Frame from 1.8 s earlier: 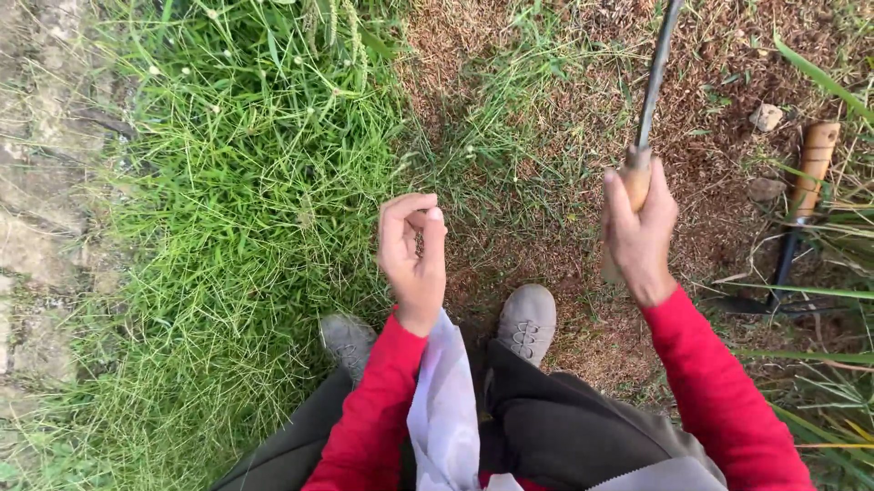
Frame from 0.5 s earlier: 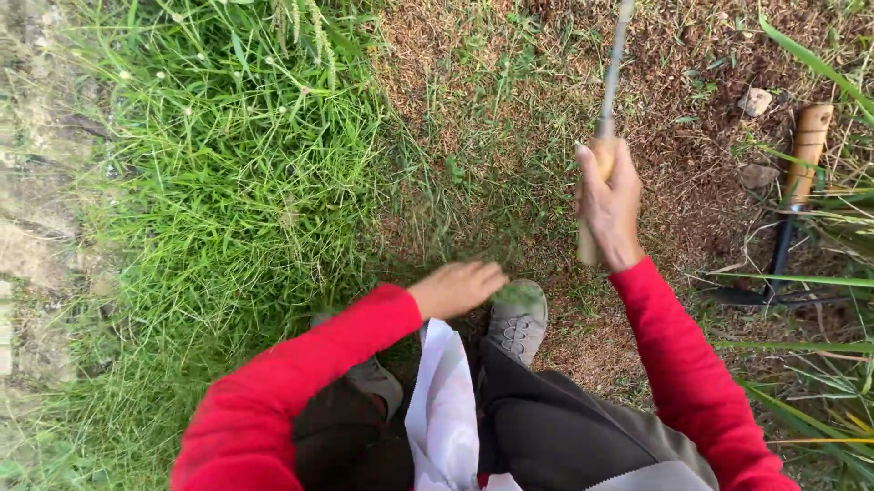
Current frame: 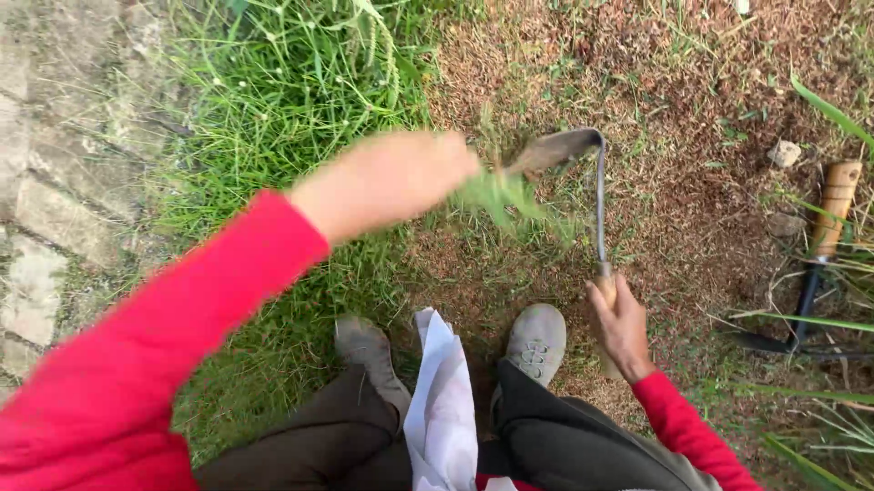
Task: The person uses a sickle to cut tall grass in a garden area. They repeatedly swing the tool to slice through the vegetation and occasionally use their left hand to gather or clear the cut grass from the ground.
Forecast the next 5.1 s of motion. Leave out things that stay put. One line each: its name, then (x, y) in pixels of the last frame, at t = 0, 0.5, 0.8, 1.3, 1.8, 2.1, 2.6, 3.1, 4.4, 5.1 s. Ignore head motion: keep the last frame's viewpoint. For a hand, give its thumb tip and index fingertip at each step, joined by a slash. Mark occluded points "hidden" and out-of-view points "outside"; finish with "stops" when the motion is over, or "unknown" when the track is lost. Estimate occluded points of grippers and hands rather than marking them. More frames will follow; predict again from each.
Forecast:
sickle with wooden handle: (601, 218) (633, 208) (592, 176) (496, 66) (416, 104) (420, 134) (460, 152) (467, 55) (455, 113) (456, 127)
left hand: (456, 179)/(458, 179) (460, 59)/(464, 21) (412, 132)/(373, 73) (403, 161)/(407, 116) (360, 209)/(366, 163) (333, 192)/(310, 144) (354, 150)/(342, 115) (371, 225)/(383, 197) (330, 272)/(320, 235) (248, 175)/(238, 160)
right hand: (590, 287)/(597, 290) (602, 281)/(612, 290) (569, 247)/(573, 243) (497, 121)/(508, 129) (454, 180)/(473, 176) (459, 204)/(474, 194) (480, 223)/(493, 221) (469, 148)/(479, 147) (484, 179)/(496, 174) (477, 207)/(492, 193)

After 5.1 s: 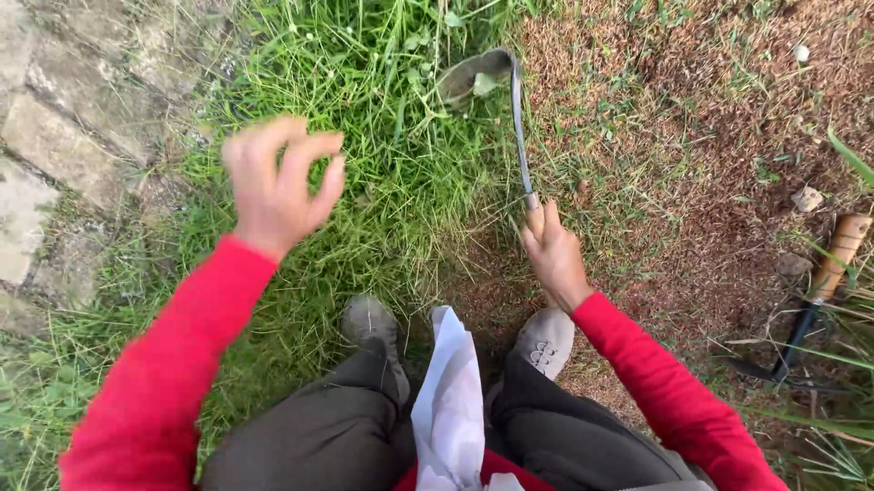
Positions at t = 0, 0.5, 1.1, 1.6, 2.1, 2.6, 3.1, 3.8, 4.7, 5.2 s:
sickle with wooden handle: (522, 147) (633, 210) (646, 133) (553, 107) (535, 100) (529, 99) (517, 154) (643, 143) (595, 149) (554, 130)
right hand: (526, 228)/(542, 218) (593, 287)/(603, 288) (609, 221)/(619, 218) (553, 189)/(565, 193) (535, 180)/(547, 182) (544, 180)/(556, 178) (519, 220)/(529, 214) (585, 208)/(598, 205) (551, 236)/(558, 239) (534, 218)/(547, 222)

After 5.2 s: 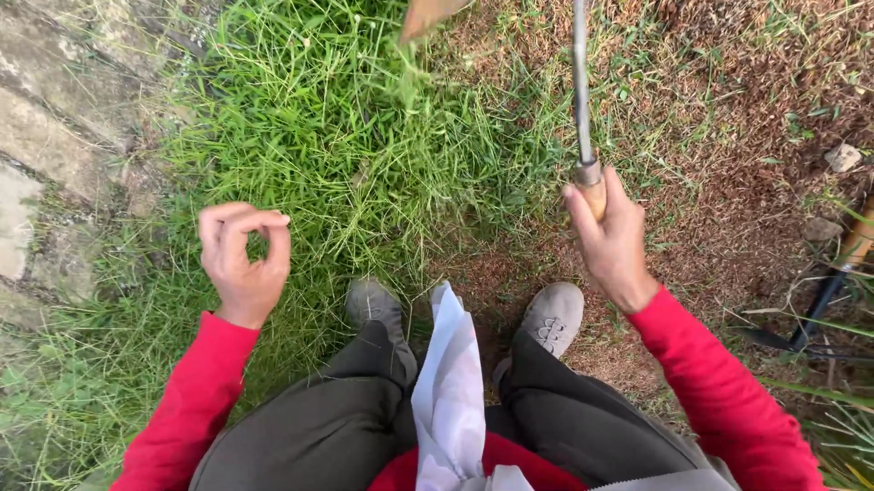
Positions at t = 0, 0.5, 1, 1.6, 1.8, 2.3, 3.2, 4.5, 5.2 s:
sickle with wooden handle: (582, 93) (588, 101) (582, 108) (586, 104) (504, 139) (498, 136) (672, 119) (556, 162) (689, 95)
left hand: (278, 218)/(277, 218) (287, 224)/(284, 237) (324, 271)/(336, 301) (414, 352)/(423, 348) (413, 353)/(429, 333) (403, 346)/(430, 329) (400, 347)/(429, 328) (409, 344)/(429, 334) (417, 353)/(417, 352)
right hand: (559, 193)/(574, 196) (563, 204)/(572, 208) (562, 205)/(568, 205) (551, 191)/(559, 191) (531, 209)/(540, 210) (525, 201)/(540, 195) (617, 189)/(628, 195) (560, 236)/(570, 229) (632, 145)/(642, 143)

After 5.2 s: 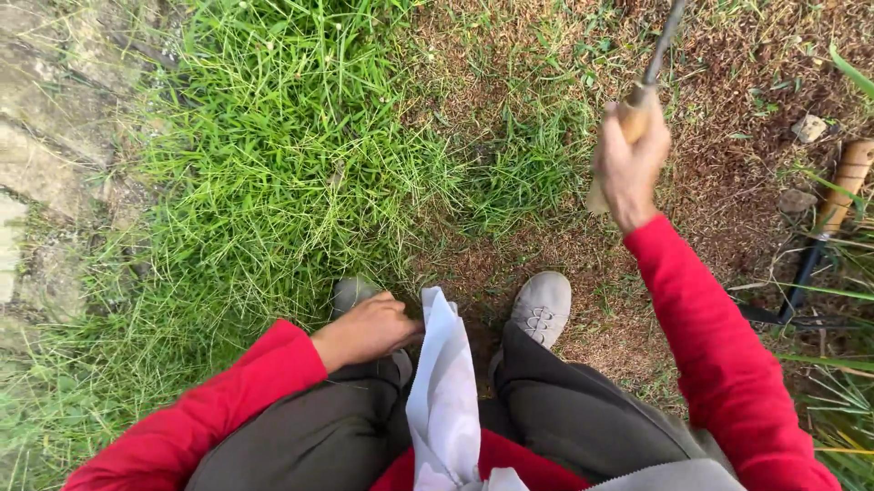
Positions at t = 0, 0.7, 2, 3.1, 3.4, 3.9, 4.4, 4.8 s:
sickle with wooden handle: (661, 48) (560, 63) (483, 93) (497, 90) (503, 149) (503, 153) (464, 103) (506, 147)
left hand: (409, 337)/(409, 336) (402, 332)/(422, 320) (388, 233)/(393, 205) (404, 265)/(413, 248) (367, 247)/(359, 208) (391, 313)/(403, 296) (395, 307)/(395, 289) (331, 37)/(343, 30)
right hand: (607, 106)/(617, 102) (573, 141)/(580, 133) (503, 173)/(517, 170) (508, 175)/(521, 171) (538, 213)/(560, 211) (531, 210)/(547, 196) (492, 166)/(508, 164) (520, 216)/(525, 203)

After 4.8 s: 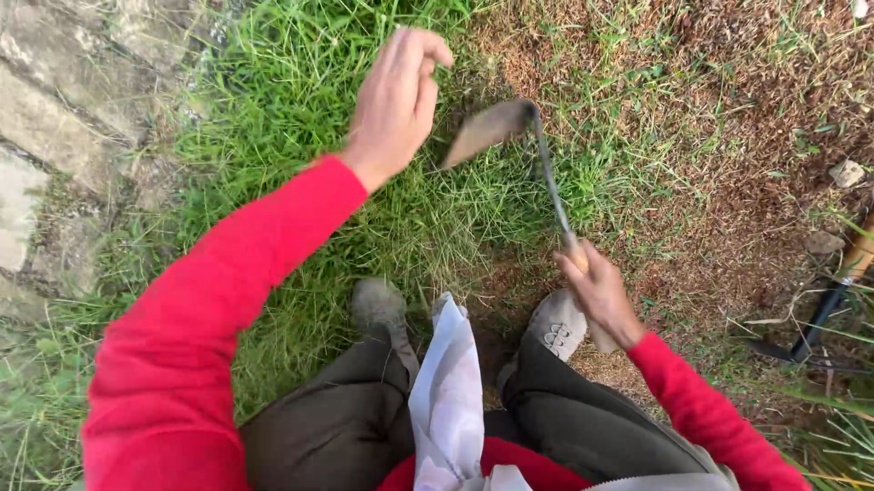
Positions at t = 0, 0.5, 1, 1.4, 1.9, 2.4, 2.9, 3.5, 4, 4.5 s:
sickle with wooden handle: (553, 191) (571, 96) (508, 106) (522, 153) (496, 116) (488, 129) (506, 174) (565, 123) (540, 131) (520, 136)
left hand: (428, 67)/(440, 62) (420, 105)/(407, 72) (461, 171)/(453, 175) (437, 203)/(435, 209) (451, 212)/(445, 208) (458, 219)/(450, 225) (554, 282)/(551, 231) (636, 379)/(668, 359) (683, 429)/(686, 419) (684, 438)/(684, 423)
right hand: (556, 259)/(561, 246) (549, 183)/(565, 188) (510, 188)/(528, 190) (539, 225)/(554, 225) (520, 187)/(535, 183) (519, 209)/(535, 210) (542, 238)/(555, 220) (553, 214)/(566, 213) (547, 224)/(569, 225) (538, 225)/(561, 225)

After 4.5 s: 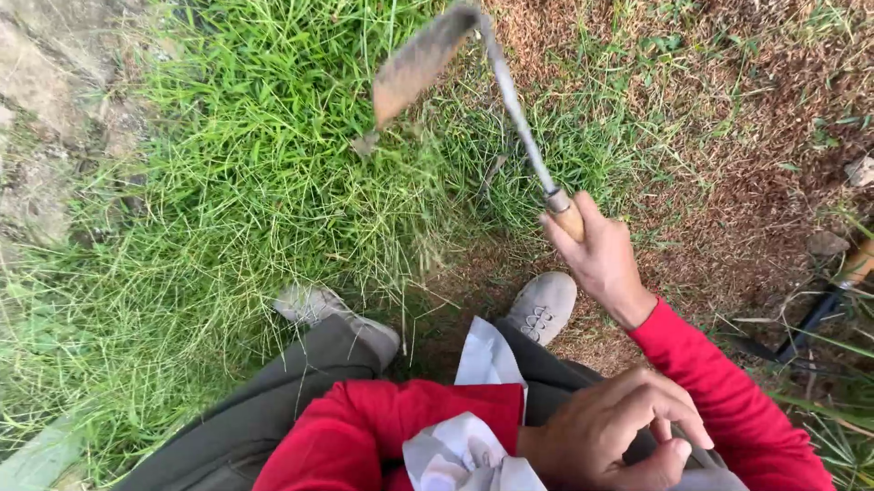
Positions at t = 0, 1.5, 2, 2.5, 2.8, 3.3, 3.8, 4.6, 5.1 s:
sickle with wooden handle: (522, 128) (586, 146) (574, 149) (549, 169) (555, 120) (604, 202) (529, 182) (568, 226) (662, 155)
left hand: (685, 455)/(686, 438) (671, 457)/(675, 441) (680, 459)/(680, 438) (678, 459)/(678, 438) (674, 457)/(668, 442) (680, 463)/(682, 444) (679, 457)/(674, 446) (664, 458)/(665, 438) (653, 454)/(652, 446)
right hand: (542, 221)/(566, 221) (575, 241)/(588, 242) (583, 237)/(610, 245) (575, 246)/(599, 248) (550, 195)/(566, 194) (626, 265)/(653, 271) (563, 239)/(580, 235) (598, 286)/(616, 291) (637, 215)/(635, 225)

